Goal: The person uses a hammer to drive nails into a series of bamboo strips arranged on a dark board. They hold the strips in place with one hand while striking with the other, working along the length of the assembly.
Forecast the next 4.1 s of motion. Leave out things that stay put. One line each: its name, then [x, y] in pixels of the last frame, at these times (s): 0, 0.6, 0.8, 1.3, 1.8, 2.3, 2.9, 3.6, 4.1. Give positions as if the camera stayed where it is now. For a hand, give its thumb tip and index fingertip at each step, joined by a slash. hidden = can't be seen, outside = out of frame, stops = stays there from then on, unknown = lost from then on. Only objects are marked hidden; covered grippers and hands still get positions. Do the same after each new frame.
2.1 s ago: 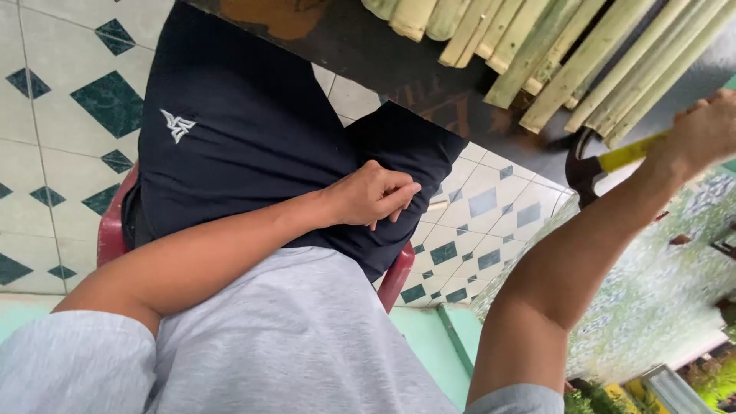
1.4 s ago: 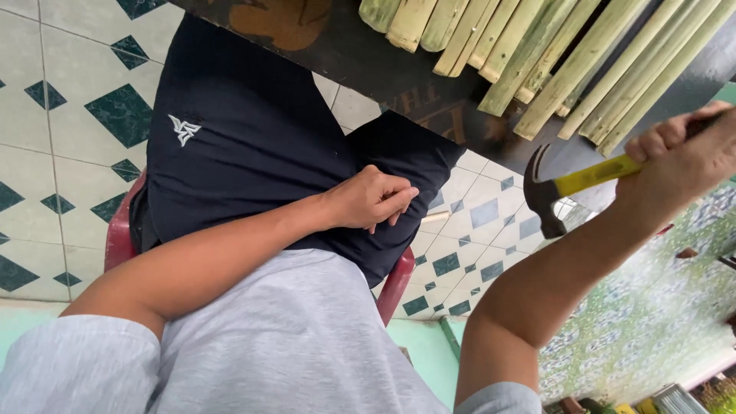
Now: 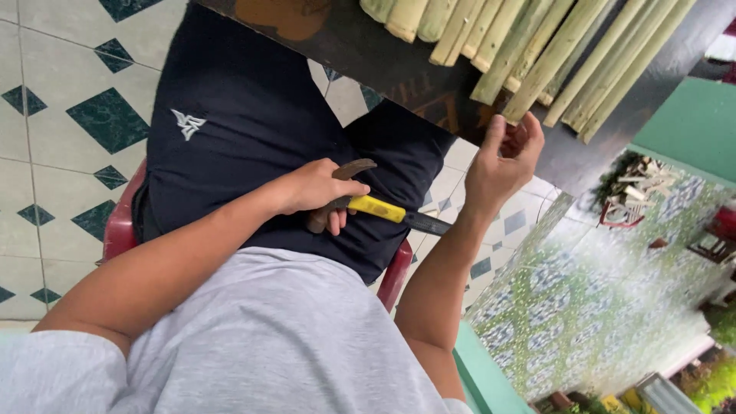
claw hammer with yellow and black handle: [393, 214] [389, 210] [388, 211] [405, 233] [537, 176] [519, 125] [549, 128] [554, 100] [540, 141]
long pale bamboo strip: [552, 60] [594, 62] [584, 89] stops
left hand: [362, 192]/[353, 215] [360, 188]/[352, 211] [361, 190]/[352, 211] [391, 193]/[375, 229] [420, 195]/[388, 217] [372, 189]/[362, 211] [368, 189]/[363, 207] [380, 178]/[381, 194] [377, 178]/[375, 190]
right hand: [500, 119]/[526, 115] [539, 133]/[568, 133] [513, 142]/[554, 144] [409, 259]/[430, 235] [481, 205]/[460, 206] [471, 161]/[453, 171] [515, 181]/[502, 195] [509, 152]/[496, 152] [499, 197]/[484, 202]

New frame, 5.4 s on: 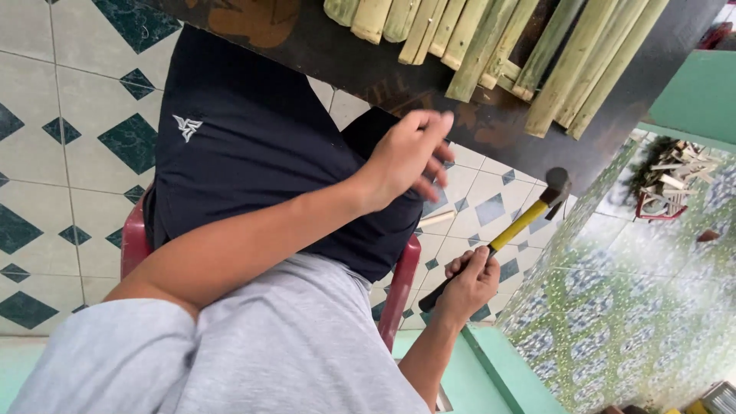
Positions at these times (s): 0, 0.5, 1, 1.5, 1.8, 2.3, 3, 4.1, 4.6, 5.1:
claw hammer with yellow and black handle: [503, 239] [498, 241] [466, 226] [474, 212] [501, 171] [533, 56] [542, 70] hidden hidden [573, 102]
left hand: [449, 114]/[443, 123] [461, 93]/[468, 87] [448, 117]/[450, 102] [413, 124]/[411, 142] [418, 163]/[431, 210] [450, 125]/[487, 164] [449, 110]/[465, 165] [456, 144]/[460, 165] [427, 147]/[426, 184] [422, 156]/[414, 190]
right hand: [486, 250]/[474, 252] [482, 253]/[470, 258] [451, 248]/[441, 245] [477, 243]/[495, 223] [554, 154]/[554, 141] outside [647, 11]/outside unknown

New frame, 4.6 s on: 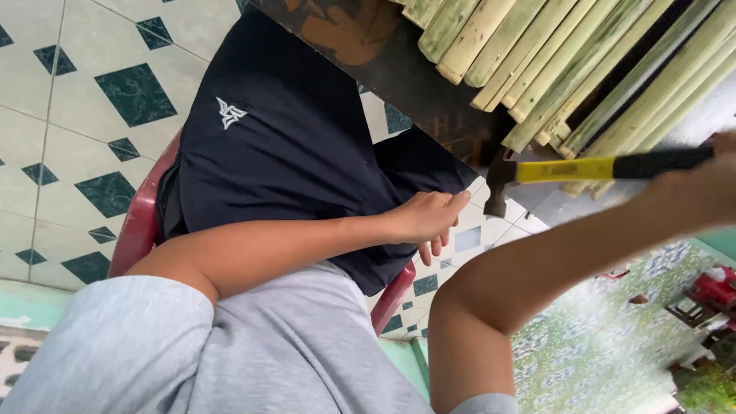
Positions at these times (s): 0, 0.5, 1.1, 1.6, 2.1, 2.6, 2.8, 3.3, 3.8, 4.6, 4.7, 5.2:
claw hammer with yellow and black handle: hidden [593, 182] [538, 254] [394, 240] [391, 237] [391, 236] [393, 236] [392, 236] [395, 238] [425, 265] [454, 276] [569, 269]
long pale bamboo strip: [649, 92] [649, 92] [649, 92] [649, 92] [650, 140] [635, 131] [630, 132] [614, 135] [636, 169] stops
left hand: [469, 197]/[453, 227] [463, 205]/[445, 232] [475, 207]/[470, 223] [384, 176]/[353, 185] [383, 175]/[354, 177] [382, 174]/[355, 177] [382, 173]/[355, 179] [384, 173]/[355, 182] [384, 177]/[354, 181] [593, 109]/[676, 138] [644, 103]/[699, 96] [588, 69]/[676, 71]

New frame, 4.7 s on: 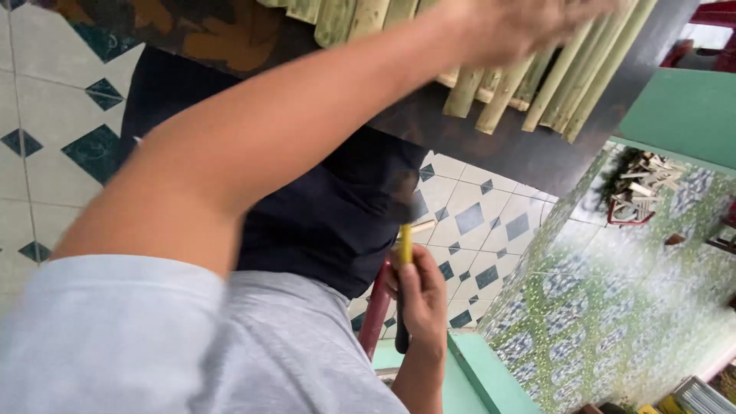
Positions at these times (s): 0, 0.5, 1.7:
claw hammer with yellow and black handle: [406, 253] [519, 217] [516, 167]
left hand: [547, 25]/[601, 3] [494, 10]/outside [509, 13]/outside
right hand: [403, 264]/[392, 258] [501, 220]/[536, 208] [496, 172]/[541, 156]

